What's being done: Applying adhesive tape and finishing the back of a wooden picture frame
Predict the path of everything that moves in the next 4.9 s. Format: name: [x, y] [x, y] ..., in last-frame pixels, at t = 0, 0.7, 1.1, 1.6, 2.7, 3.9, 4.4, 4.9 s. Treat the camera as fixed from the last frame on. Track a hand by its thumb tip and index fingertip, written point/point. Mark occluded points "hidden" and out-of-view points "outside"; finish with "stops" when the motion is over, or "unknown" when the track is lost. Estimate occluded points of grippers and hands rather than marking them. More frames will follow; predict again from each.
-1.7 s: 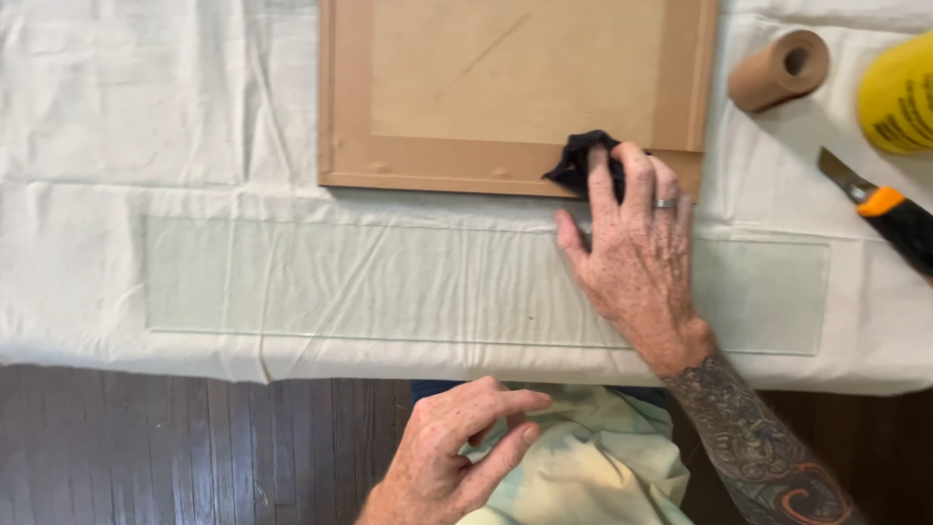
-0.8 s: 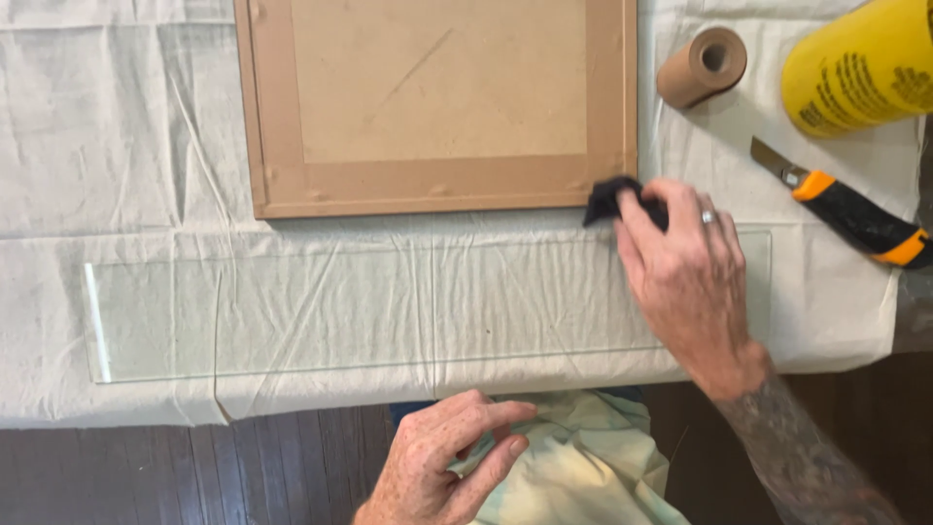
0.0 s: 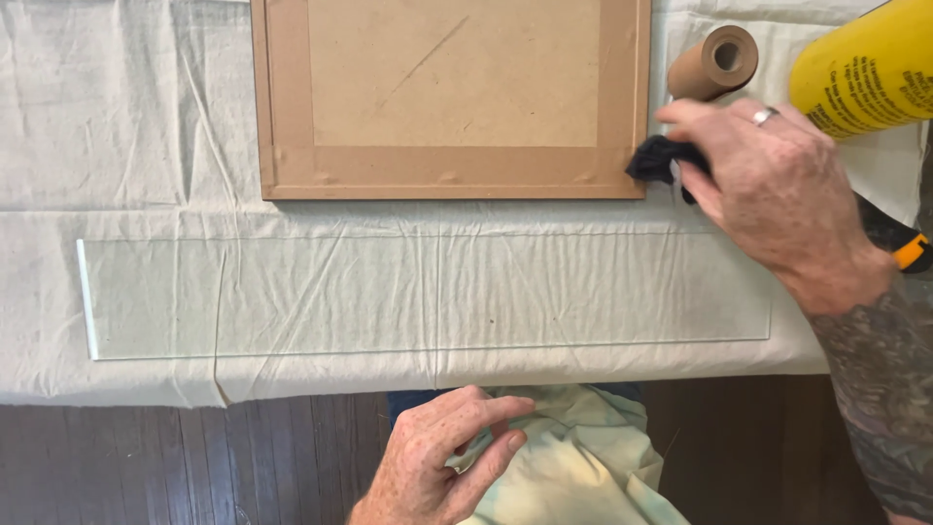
small black cloth: [663, 159] [653, 166] [643, 150] [651, 192] [510, 195] [269, 161] [286, 134] [256, 145]
left hand: [518, 433]/[525, 406] [514, 427]/[523, 399] [511, 428]/[519, 399] [506, 426]/[515, 398] [466, 426]/[472, 400] [396, 443]/[403, 419] [396, 449]/[406, 422] [391, 452]/[398, 426]
right hand: [676, 161]/[674, 126] [632, 165]/[633, 159] [627, 178]/[632, 173] [624, 188]/[623, 182] [487, 187]/[487, 181] [278, 166]/[285, 167] [276, 149]/[281, 150] [264, 173]/[271, 179]

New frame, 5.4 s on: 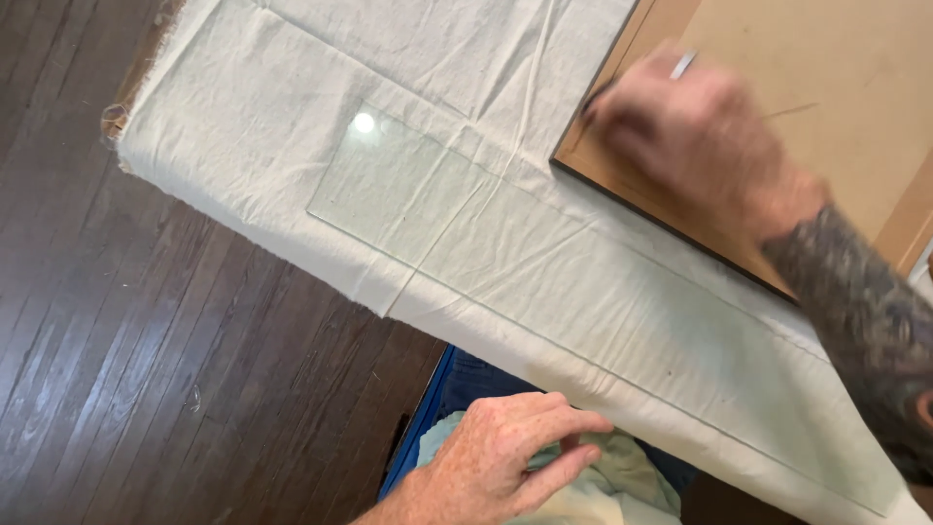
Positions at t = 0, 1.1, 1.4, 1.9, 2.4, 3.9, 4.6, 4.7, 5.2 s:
small black cloth: [612, 114] [658, 77] [668, 86] [710, 139] [676, 127] outside [886, 341] [863, 329] [695, 228]
left hand: [597, 452]/[607, 432] [598, 453]/[610, 431] [593, 456]/[606, 433] [587, 455]/[599, 432] [633, 474]/[645, 452] [699, 504]/[714, 484] [694, 503]/[711, 482] [691, 499]/[706, 478] [645, 472]/[657, 454]
right hand: [597, 126]/[606, 120] [608, 138]/[598, 145] [637, 87]/[639, 69] [671, 205]/[663, 207] [631, 196]/[621, 181] [870, 343]/[885, 330] [856, 322]/[862, 314] [836, 310]/[840, 303] [664, 207]/[667, 207]

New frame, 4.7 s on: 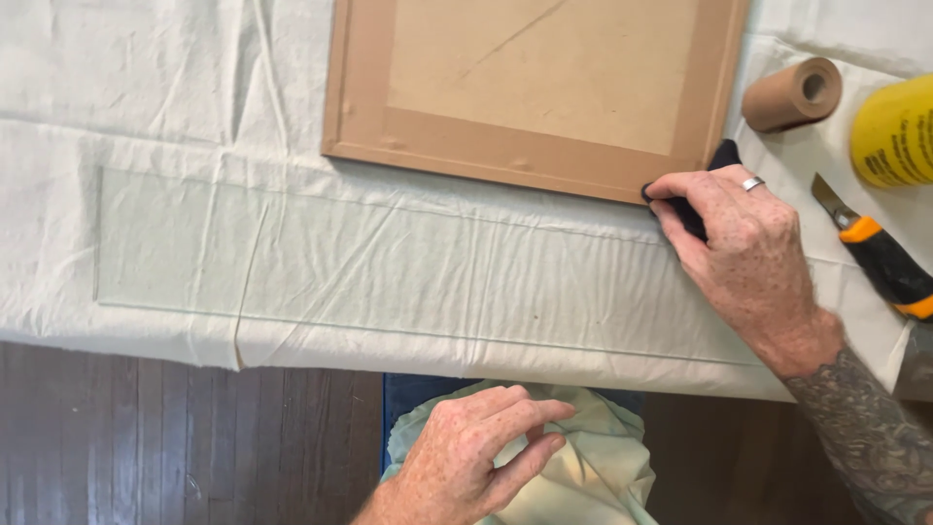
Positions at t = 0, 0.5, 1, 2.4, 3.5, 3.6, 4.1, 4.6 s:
small black cloth: [687, 210] [477, 177] [413, 169] [834, 237] [729, 201] [732, 171] [722, 216] [721, 212]
left hand: [560, 438]/[570, 413] [506, 432]/[514, 409] [488, 439]/[495, 416] [572, 463]/[583, 441] [625, 475]/[632, 450] [626, 476]/[632, 451] [615, 474]/[618, 445] [590, 458]/[598, 435]
right hand: [662, 200]/[658, 194] [447, 165]/[442, 165] [378, 169]/[371, 162] [788, 218]/[799, 206] [704, 197]/[716, 181] [711, 174]/[726, 162] [703, 205]/[714, 200] [690, 210]/[701, 195]

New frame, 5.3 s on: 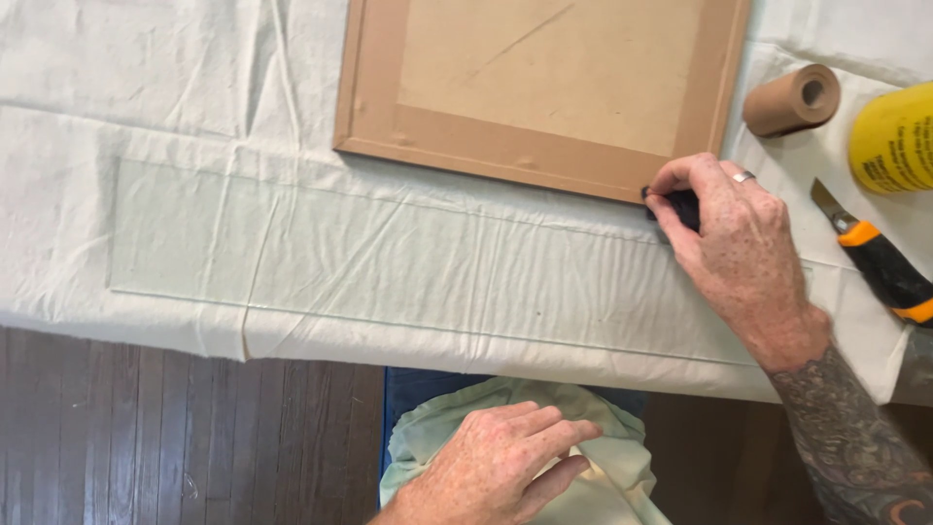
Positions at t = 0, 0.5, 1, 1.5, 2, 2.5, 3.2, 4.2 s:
small black cloth: [679, 207] [463, 164] [420, 147] [418, 31] [367, 25] [370, 92] [629, 126] [713, 149]
left hand: [586, 459]/[591, 435] [543, 460]/[548, 434] [521, 462]/[526, 437] [497, 457]/[505, 429] [489, 455]/[497, 431] [506, 460]/[507, 434] [556, 475]/[558, 443] [549, 460]/[560, 429]
right hand: [655, 199]/[659, 188] [445, 162]/[442, 151] [395, 152]/[394, 143] [371, 132]/[378, 129] [355, 121]/[369, 134] [360, 113]/[361, 115] [616, 193]/[612, 195] [713, 181]/[716, 180]

